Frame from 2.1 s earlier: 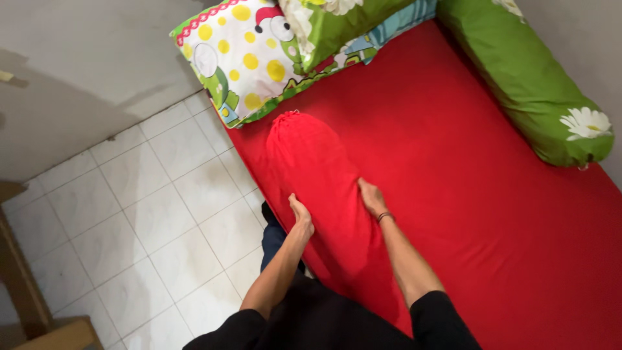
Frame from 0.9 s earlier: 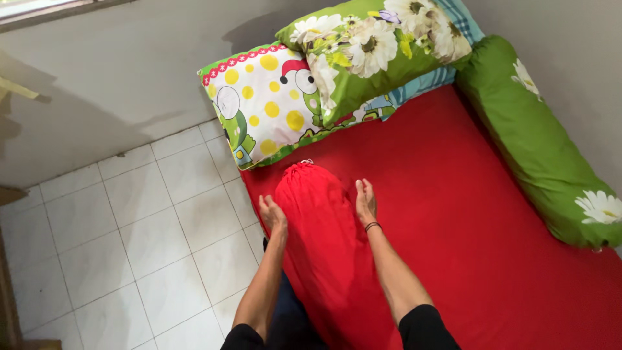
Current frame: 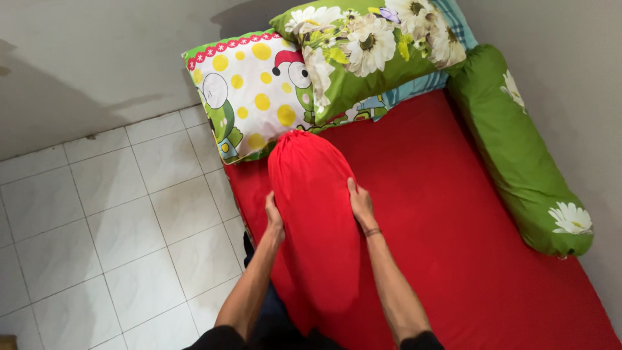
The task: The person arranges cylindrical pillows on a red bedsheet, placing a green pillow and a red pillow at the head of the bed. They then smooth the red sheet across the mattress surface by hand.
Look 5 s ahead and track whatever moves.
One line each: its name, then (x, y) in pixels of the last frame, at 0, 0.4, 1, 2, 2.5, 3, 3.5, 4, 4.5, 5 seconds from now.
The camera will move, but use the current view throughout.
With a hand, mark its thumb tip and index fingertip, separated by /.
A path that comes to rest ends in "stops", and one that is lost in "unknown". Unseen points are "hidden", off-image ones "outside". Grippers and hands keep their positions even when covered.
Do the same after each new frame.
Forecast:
red bolster pillow: (319, 228) (329, 238) (322, 237) (328, 251) (335, 270) (342, 280) (352, 284) (354, 282) (351, 279) (334, 267)
left hand: (269, 194)/(283, 193) (301, 192)/(297, 174) (327, 197)/(332, 185) (345, 256)/(352, 243) (351, 250)/(357, 234) outside outside outside (340, 262)/(349, 246) (316, 320)/(328, 325)
right hand: (352, 181)/(348, 191) (328, 190)/(337, 173) (347, 215)/(357, 205) (364, 292)/(378, 286) outside outside outside outside outside outside

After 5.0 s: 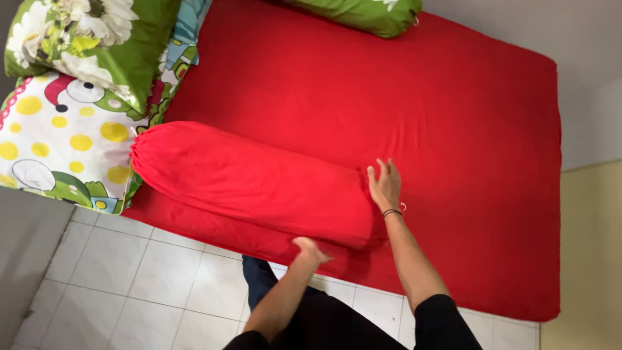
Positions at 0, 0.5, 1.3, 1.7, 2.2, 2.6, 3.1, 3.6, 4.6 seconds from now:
red bolster pillow: (264, 185) (267, 186) (262, 193) (250, 190) (235, 187) (226, 180) (222, 173) (228, 146) (257, 119)
left hand: (296, 226)/(311, 220) (280, 224)/(300, 210) (245, 228)/(259, 217) (210, 228)/(224, 223) (159, 211)/(169, 213) (140, 196)/(151, 196) (185, 204)/(196, 193) (197, 166)/(208, 159) (226, 145)/(240, 136)
right hand: (368, 170)/(379, 160) (330, 168)/(338, 163) (278, 150)/(287, 146) (250, 131)/(257, 133) (201, 128)/(211, 130) (175, 116)/(186, 113) (196, 167)/(191, 139) (230, 125)/(229, 107) (238, 78)/(257, 76)

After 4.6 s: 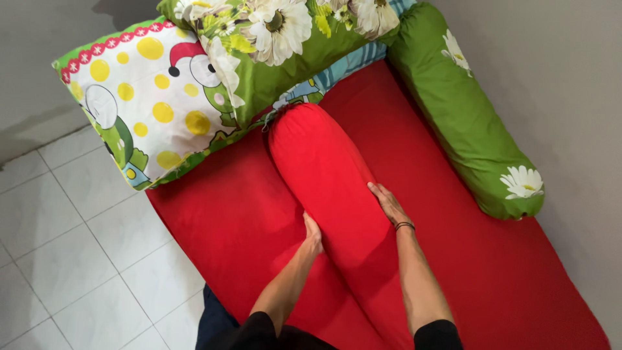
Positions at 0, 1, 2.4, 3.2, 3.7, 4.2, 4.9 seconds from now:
red bolster pillow: (348, 214) (312, 241) (308, 264) (300, 245) (286, 236) (273, 216) (278, 231)
left hand: (302, 207)/(318, 203) (256, 251)/(273, 242) (268, 294)/(279, 287) (238, 225)/(241, 220) (211, 203)/(218, 199) (187, 173)/(202, 170) (222, 245)/(236, 252)
right hand: (370, 182)/(380, 182) (358, 216)/(356, 216) (372, 248)/(371, 240) (329, 197)/(331, 194) (306, 161)/(313, 159) (293, 130)/(296, 132) (314, 192)/(315, 199)

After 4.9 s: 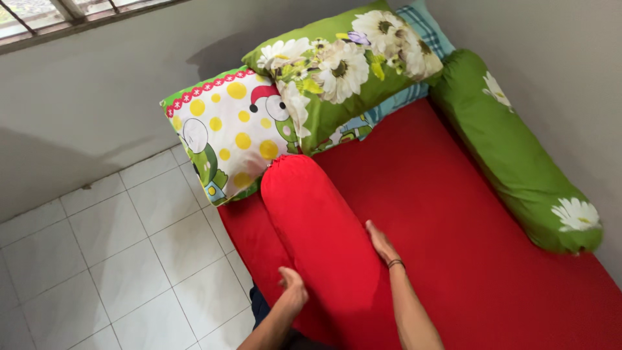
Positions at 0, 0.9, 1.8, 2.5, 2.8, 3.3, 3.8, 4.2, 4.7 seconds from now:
red bolster pillow: (328, 253) (353, 284) (373, 279) (365, 284) (367, 278) (368, 285) (371, 298) (372, 276) (359, 270)
left hand: (277, 263)/(287, 272) (365, 313)/(367, 289) outside outside outside (395, 295)/(404, 279) (345, 230)/(353, 212) (365, 241)/(376, 226) (344, 192)/(349, 178)
right hand: (365, 217)/(362, 224) outside outside outside outside outside (378, 336)/(401, 336) (374, 253)/(390, 248) (399, 290)/(413, 292)

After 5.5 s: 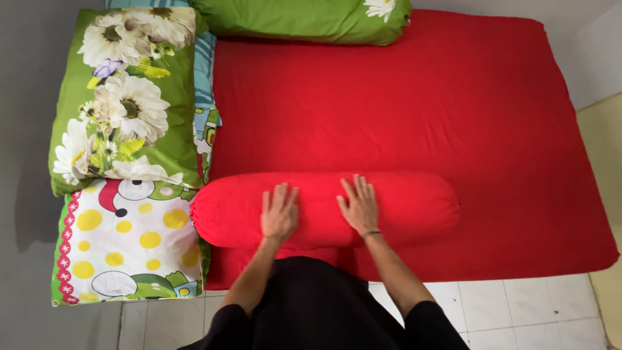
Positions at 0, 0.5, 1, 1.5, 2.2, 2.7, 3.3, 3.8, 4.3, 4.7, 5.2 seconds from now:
red bolster pillow: (325, 209) (329, 202) (326, 199) (328, 195) (325, 200) (324, 200) (323, 207) (326, 215) (327, 232) (324, 241) (338, 258)
left hand: (295, 206)/(294, 188) (315, 226)/(310, 194) (250, 230)/(262, 198) (282, 207)/(283, 185) (262, 192)/(251, 175) (301, 181)/(299, 169) (240, 175)/(234, 174) (204, 196)/(201, 193) (192, 230)/(191, 226) (281, 260)/(297, 256) (305, 290)/(324, 274)
right hand: (341, 197)/(347, 180) (338, 211)/(348, 190) (371, 235)/(373, 205) (345, 210)/(355, 189) (375, 200)/(390, 187) (311, 179)/(318, 168) (373, 169)/(382, 175) (390, 184)/(397, 182) (415, 214)/(419, 218) (403, 211)/(414, 219) (399, 236)/(398, 231)

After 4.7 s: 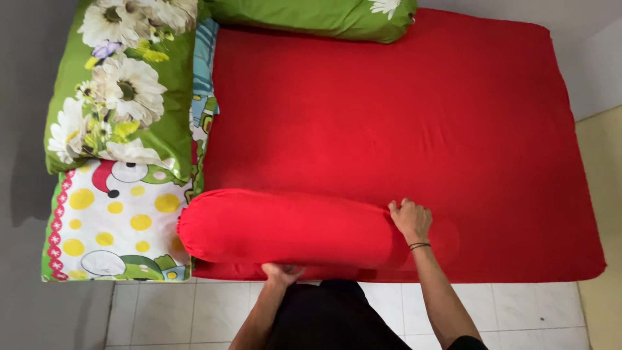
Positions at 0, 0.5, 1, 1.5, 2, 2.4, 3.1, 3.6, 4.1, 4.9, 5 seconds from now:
red bolster pillow: (313, 229) (331, 248) (338, 272) (317, 208) (303, 161) (307, 170) (302, 169) (303, 51) (318, 29) stops
left hand: (269, 245)/(286, 243) (291, 276)/(312, 262) (297, 272)/(314, 251) (289, 213)/(305, 196) (281, 170)/(295, 157) (219, 204)/(228, 186) (256, 198)/(274, 185) (269, 93)/(283, 82) (245, 56)/(253, 65) (239, 65)/(234, 75) (258, 81)/(250, 80)
right hand: (392, 203)/(403, 212) (387, 228)/(387, 223) (403, 240)/(404, 243) (439, 199)/(437, 207) (434, 176)/(441, 178) (416, 169)/(427, 165) (369, 152)/(371, 154) (383, 37)/(385, 40) (376, 28)/(392, 18) (401, 53)/(419, 52) (390, 70)/(408, 67)

